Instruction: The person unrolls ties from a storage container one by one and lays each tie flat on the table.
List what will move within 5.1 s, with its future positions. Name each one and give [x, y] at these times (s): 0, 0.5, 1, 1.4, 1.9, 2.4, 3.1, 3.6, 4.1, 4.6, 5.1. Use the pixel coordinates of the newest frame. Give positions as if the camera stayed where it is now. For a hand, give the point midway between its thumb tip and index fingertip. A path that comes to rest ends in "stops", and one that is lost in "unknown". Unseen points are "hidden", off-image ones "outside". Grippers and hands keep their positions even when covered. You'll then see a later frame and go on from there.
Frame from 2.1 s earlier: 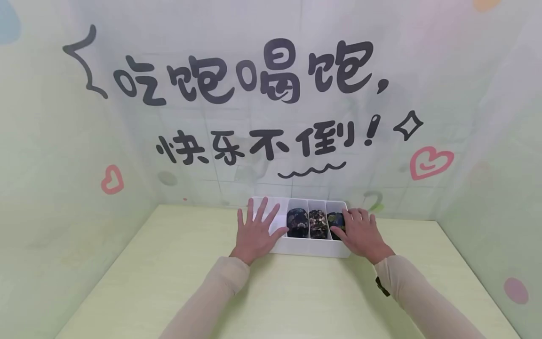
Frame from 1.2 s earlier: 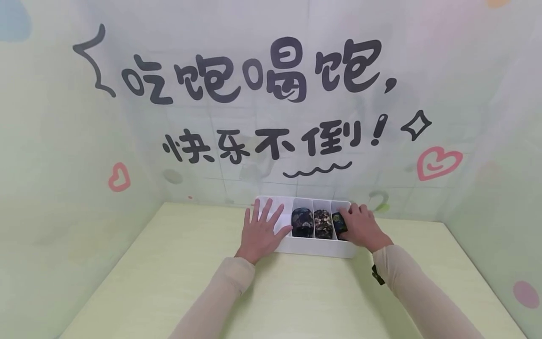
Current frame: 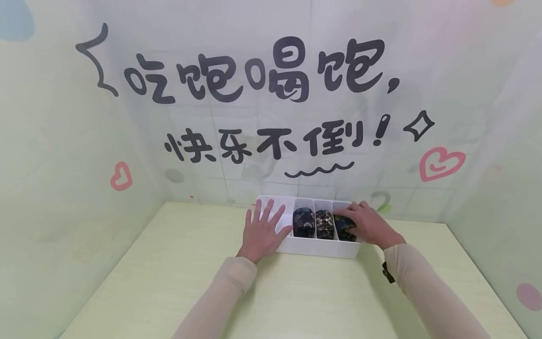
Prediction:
navy tie with green flowers: [345, 227] [344, 223] [346, 221] [347, 220] [344, 221] [332, 229] [318, 252] [310, 259] [304, 262] [296, 266] [295, 269]
right hand: [333, 221] [334, 219] [337, 217] [338, 216] [335, 217] [323, 230] [315, 246] [308, 255] [303, 259] [297, 263] [297, 267]

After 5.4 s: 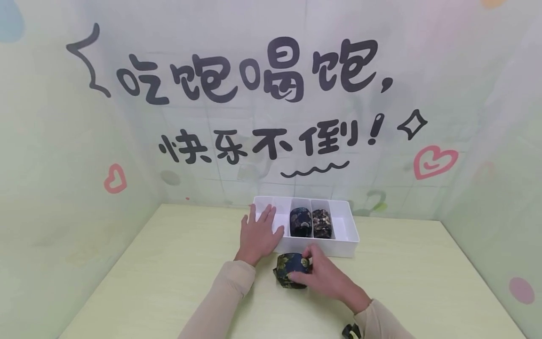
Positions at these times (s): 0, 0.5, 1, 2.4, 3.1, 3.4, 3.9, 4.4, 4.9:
left hand: [271, 216] [271, 216] [267, 213] [273, 261] [272, 267] stops

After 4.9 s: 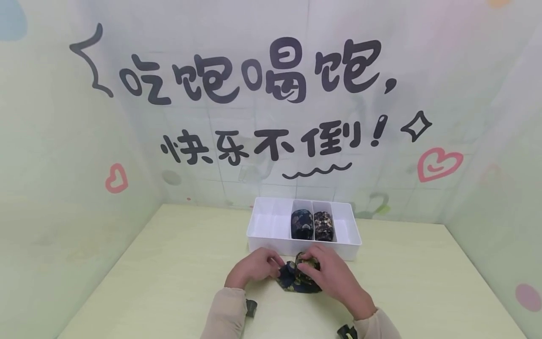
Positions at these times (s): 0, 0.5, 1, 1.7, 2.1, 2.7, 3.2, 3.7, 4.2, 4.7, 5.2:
navy tie with green flowers: [300, 276] [301, 277] [303, 277] [307, 277] [310, 278] [314, 278] [317, 280] [320, 280] [322, 280] stops
right hand: [293, 264] [298, 261] [300, 261] [308, 262] [312, 263] [317, 270] [325, 271] [327, 269] [329, 270] [334, 270] [334, 271]

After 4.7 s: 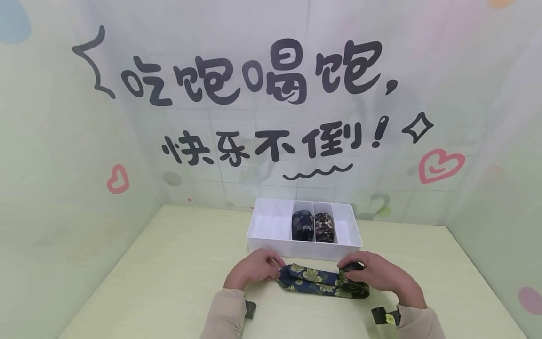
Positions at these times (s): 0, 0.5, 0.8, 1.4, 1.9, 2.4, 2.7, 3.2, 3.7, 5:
navy tie with green flowers: [324, 282] [325, 282] [326, 281] [328, 282] [333, 282] [335, 282] [339, 284] [340, 284] [340, 284] [324, 277]
left hand: [274, 272] [274, 273] [274, 272] [274, 273] [274, 272] [274, 273] [274, 273] [274, 272] [279, 274] [263, 265]
right hand: [334, 272] [335, 272] [336, 273] [344, 270] [355, 270] [362, 271] [368, 270] [375, 271] [375, 274] [364, 273]

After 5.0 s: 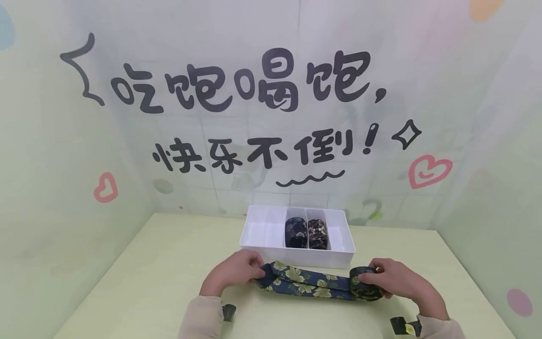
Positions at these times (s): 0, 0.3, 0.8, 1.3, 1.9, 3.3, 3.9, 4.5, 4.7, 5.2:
navy tie with green flowers: [318, 283] [304, 279] [279, 278] [262, 279] [254, 279] [253, 281] [254, 281] stops
left hand: [257, 273] [242, 267] [220, 265] [206, 265] [199, 266] [197, 271] stops
right hand: [358, 279] [343, 276] [318, 276] [301, 278] [293, 275] [287, 271] [286, 273] [289, 273] [291, 273] [300, 275]

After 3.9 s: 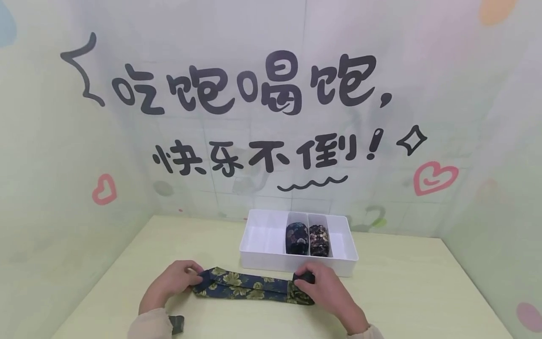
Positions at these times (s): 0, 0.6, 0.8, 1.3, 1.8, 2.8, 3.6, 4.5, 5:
navy tie with green flowers: [253, 287] [254, 287] [255, 287] [257, 288] [259, 288] [264, 289] [269, 290] [273, 290] [275, 289]
right hand: [286, 280] [289, 280] [291, 280] [301, 282] [304, 284] [314, 288] [321, 289] [327, 289] [333, 285]

